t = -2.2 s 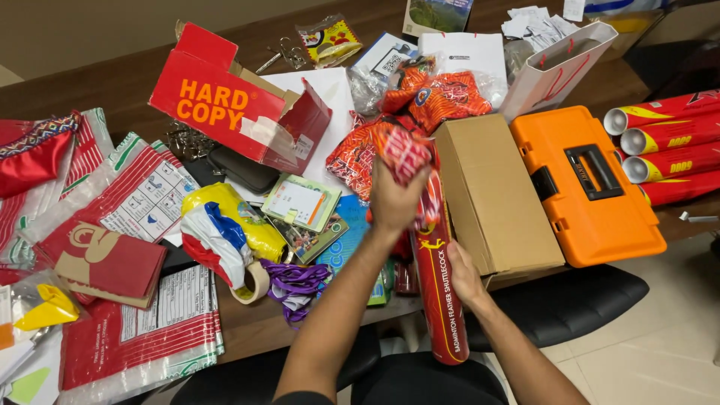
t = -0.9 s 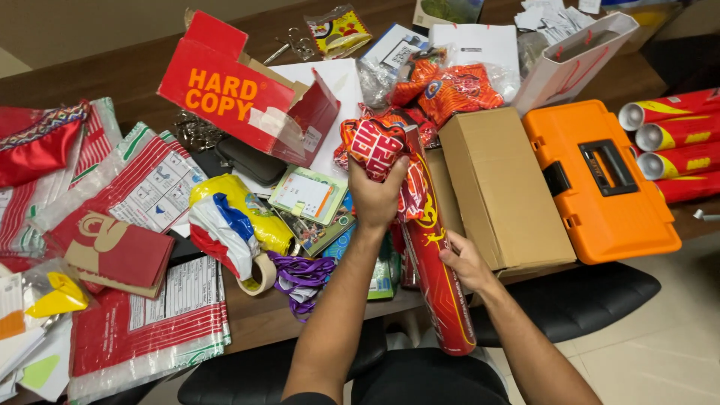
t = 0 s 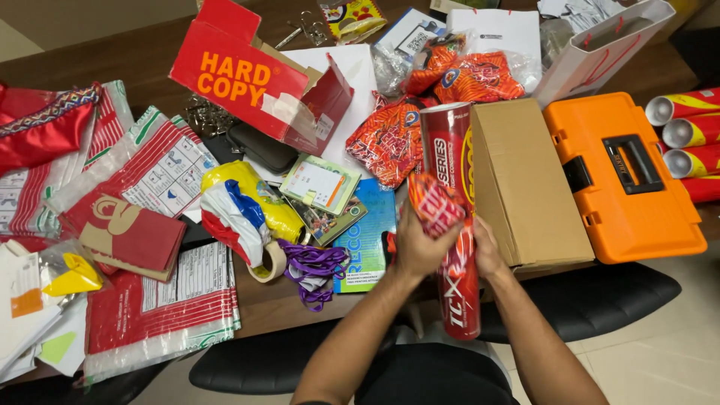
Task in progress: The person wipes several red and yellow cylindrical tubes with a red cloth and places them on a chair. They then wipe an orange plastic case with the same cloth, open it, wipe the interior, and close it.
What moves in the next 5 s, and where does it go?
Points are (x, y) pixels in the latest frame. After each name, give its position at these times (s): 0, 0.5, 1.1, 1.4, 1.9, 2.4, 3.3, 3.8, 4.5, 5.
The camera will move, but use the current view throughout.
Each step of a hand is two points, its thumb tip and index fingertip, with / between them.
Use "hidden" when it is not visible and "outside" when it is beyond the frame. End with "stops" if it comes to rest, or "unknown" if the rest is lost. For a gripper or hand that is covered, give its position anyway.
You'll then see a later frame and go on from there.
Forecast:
dark red shuttlecock tube: (454, 225) (463, 214) (482, 198) (483, 212) (539, 162) (518, 188) (624, 124) (608, 138) (441, 200) (419, 223)
red and orange printed cloth: (435, 214) (438, 204) (436, 251) (456, 170) (491, 210) (486, 203) (456, 235) (443, 238) (342, 192) (366, 196)
left hand: (462, 224)/(439, 192) (472, 214)/(448, 179) (478, 271)/(450, 228) (499, 169)/(470, 141) (545, 213)/(523, 175) (542, 193)/(516, 175) (483, 213)/(475, 208) (461, 213)/(451, 205) (358, 207)/(340, 180) (367, 197)/(341, 158)
right hand: (476, 218)/(453, 213) (479, 210)/(458, 199) (504, 185)/(484, 175) (507, 191)/(481, 182) (565, 146)/(535, 137) (542, 154)/(515, 151) (633, 129)/(606, 109) (615, 156)/(582, 126) (427, 225)/(439, 182) (426, 242)/(394, 216)

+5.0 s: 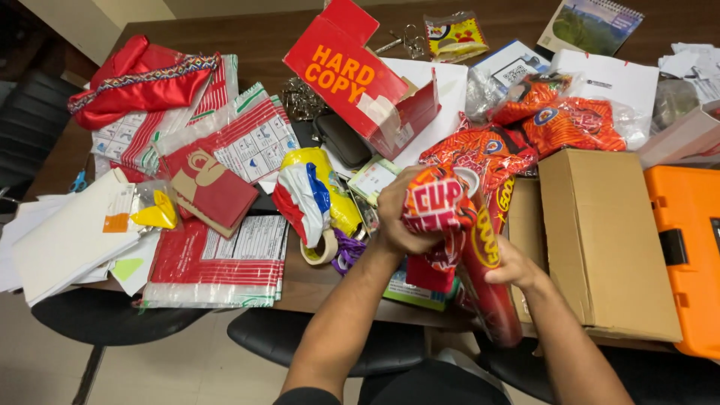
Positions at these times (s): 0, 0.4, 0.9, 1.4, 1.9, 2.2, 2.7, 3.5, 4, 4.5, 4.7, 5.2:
dark red shuttlecock tube: (484, 256) (490, 246) (490, 271) (497, 236) (607, 254) (712, 311) outside outside outside outside outside outside
red and orange printed cloth: (436, 216) (422, 185) (447, 187) (478, 269) (476, 292) (446, 205) (456, 214) stops
left hand: (453, 221)/(441, 179) (445, 184)/(423, 145) (463, 190)/(463, 160) (509, 272)/(493, 230) (519, 311)/(522, 277) (503, 191)/(490, 169) outside outside outside outside outside outside
right hand: (488, 278)/(458, 242) (484, 256)/(479, 201) (510, 251)/(488, 204) (535, 216)/(524, 188) (684, 267)/(662, 223) outside outside outside outside outside outside outside

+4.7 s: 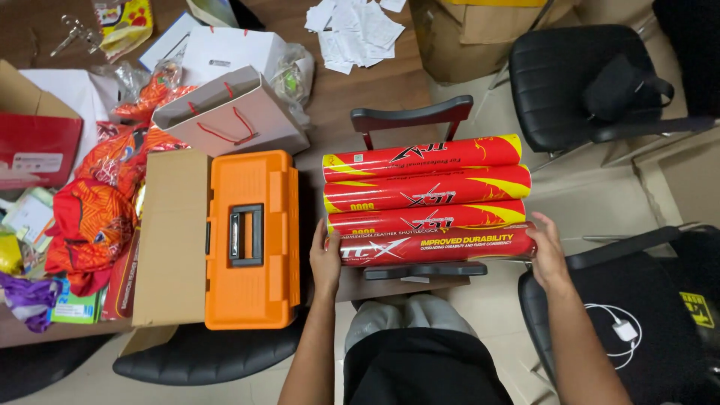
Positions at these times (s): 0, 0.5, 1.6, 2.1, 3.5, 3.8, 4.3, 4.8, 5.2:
dark red shuttlecock tube: (435, 246) (437, 243) (457, 229) stops
dark red shuttlecock tube: (126, 264) (126, 264) (126, 264) (126, 264) (106, 255) (101, 274) (58, 297) (82, 279) (76, 264)
red and orange printed cloth: (90, 231) (90, 231) (90, 231) (90, 231) (90, 231) (90, 231) (74, 234) (98, 253) (52, 271)
left hand: (336, 231)/(324, 220) (338, 230)/(329, 223) (218, 277)/(231, 263) (115, 333)/(132, 320) (85, 319)/(88, 279) (37, 353)/(73, 302) (24, 250)/(28, 235) (40, 267)/(48, 256) outside
right hand: (532, 229)/(533, 214) (530, 227)/(516, 211) (400, 306)/(425, 287) (226, 308)/(221, 289) (136, 266)/(161, 252) (86, 278)/(126, 259) (18, 317)/(61, 274) (40, 306)/(80, 270) (36, 296)/(70, 259)

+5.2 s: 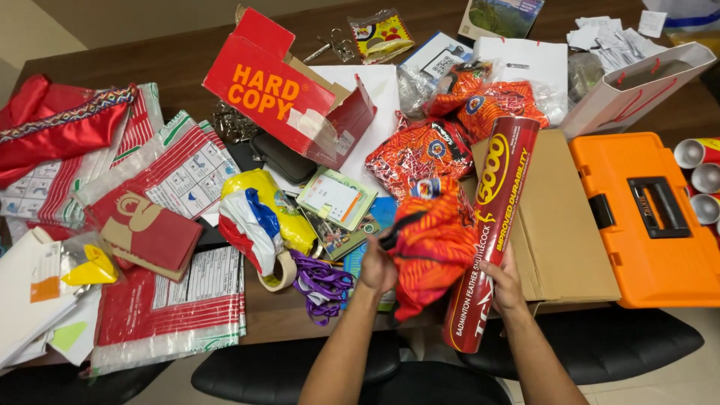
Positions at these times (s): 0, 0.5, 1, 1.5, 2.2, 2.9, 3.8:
dark red shuttlecock tube: (488, 234) (524, 227) (538, 237) (534, 206) (552, 208) (471, 216) (464, 199)
red and orange printed cloth: (431, 247) (452, 247) (519, 222) (526, 255) (446, 237) (454, 225) (421, 278)
left hand: (371, 238)/(403, 221) (430, 258)/(446, 236) (564, 229)/(531, 184) (558, 249)/(531, 215) (423, 225)/(435, 207) (475, 217)/(461, 193) (448, 299)/(449, 275)
right hand: (482, 261)/(492, 227) (550, 237)/(529, 217) (564, 255)/(533, 228) (569, 213)/(541, 192) (581, 220)/(552, 205) (492, 241)/(479, 214) (486, 211)/(474, 201)

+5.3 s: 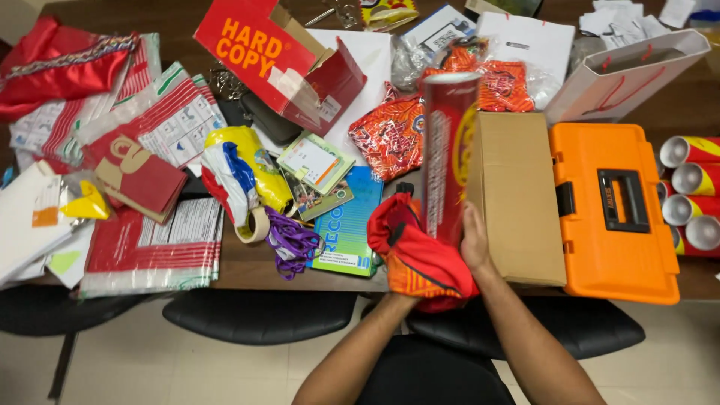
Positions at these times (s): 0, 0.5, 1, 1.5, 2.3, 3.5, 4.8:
dark red shuttlecock tube: (448, 191) (445, 208) (517, 154) (447, 198) (507, 156) (470, 212) (378, 234)
red and orange printed cloth: (420, 256) (398, 147) (444, 255) (431, 233) (408, 238) (399, 228) (361, 151)
left hand: (441, 264)/(433, 243) (452, 202)/(441, 177) (486, 276)/(483, 260) (442, 227)/(438, 203) (407, 242)/(415, 223) (370, 227)/(373, 223) (316, 138)/(325, 115)
right hand: (470, 210)/(456, 199) (467, 223)/(453, 205) (532, 181)/(507, 173) (471, 214)/(450, 200) (513, 198)/(492, 162) (418, 250)/(447, 221) (382, 252)/(376, 217)

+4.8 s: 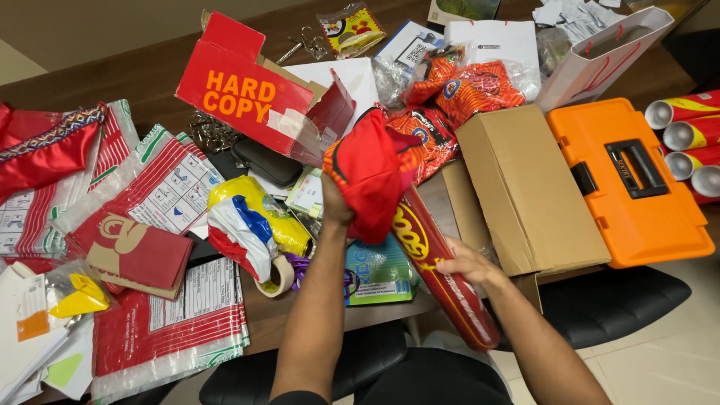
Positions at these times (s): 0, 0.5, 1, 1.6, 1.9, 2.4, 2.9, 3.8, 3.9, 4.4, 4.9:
dark red shuttlecock tube: (428, 250) (436, 233) (477, 214) (479, 217) (588, 224) outside outside outside outside outside outside
red and orange printed cloth: (369, 171) (382, 190) (439, 272) (437, 243) (443, 287) (458, 249) (477, 253) stops
left hand: (355, 168)/(358, 144) (387, 196)/(377, 179) (472, 286)/(472, 269) (465, 264)/(463, 243) (455, 295)/(458, 268) (537, 280)/(524, 253) outside outside outside (704, 155)/(672, 152) outside/(688, 144)
right hand: (440, 267)/(416, 233) (433, 226)/(430, 207) (502, 209)/(481, 194) (500, 223)/(473, 209) (617, 242)/(582, 214) outside outside outside outside outside outside

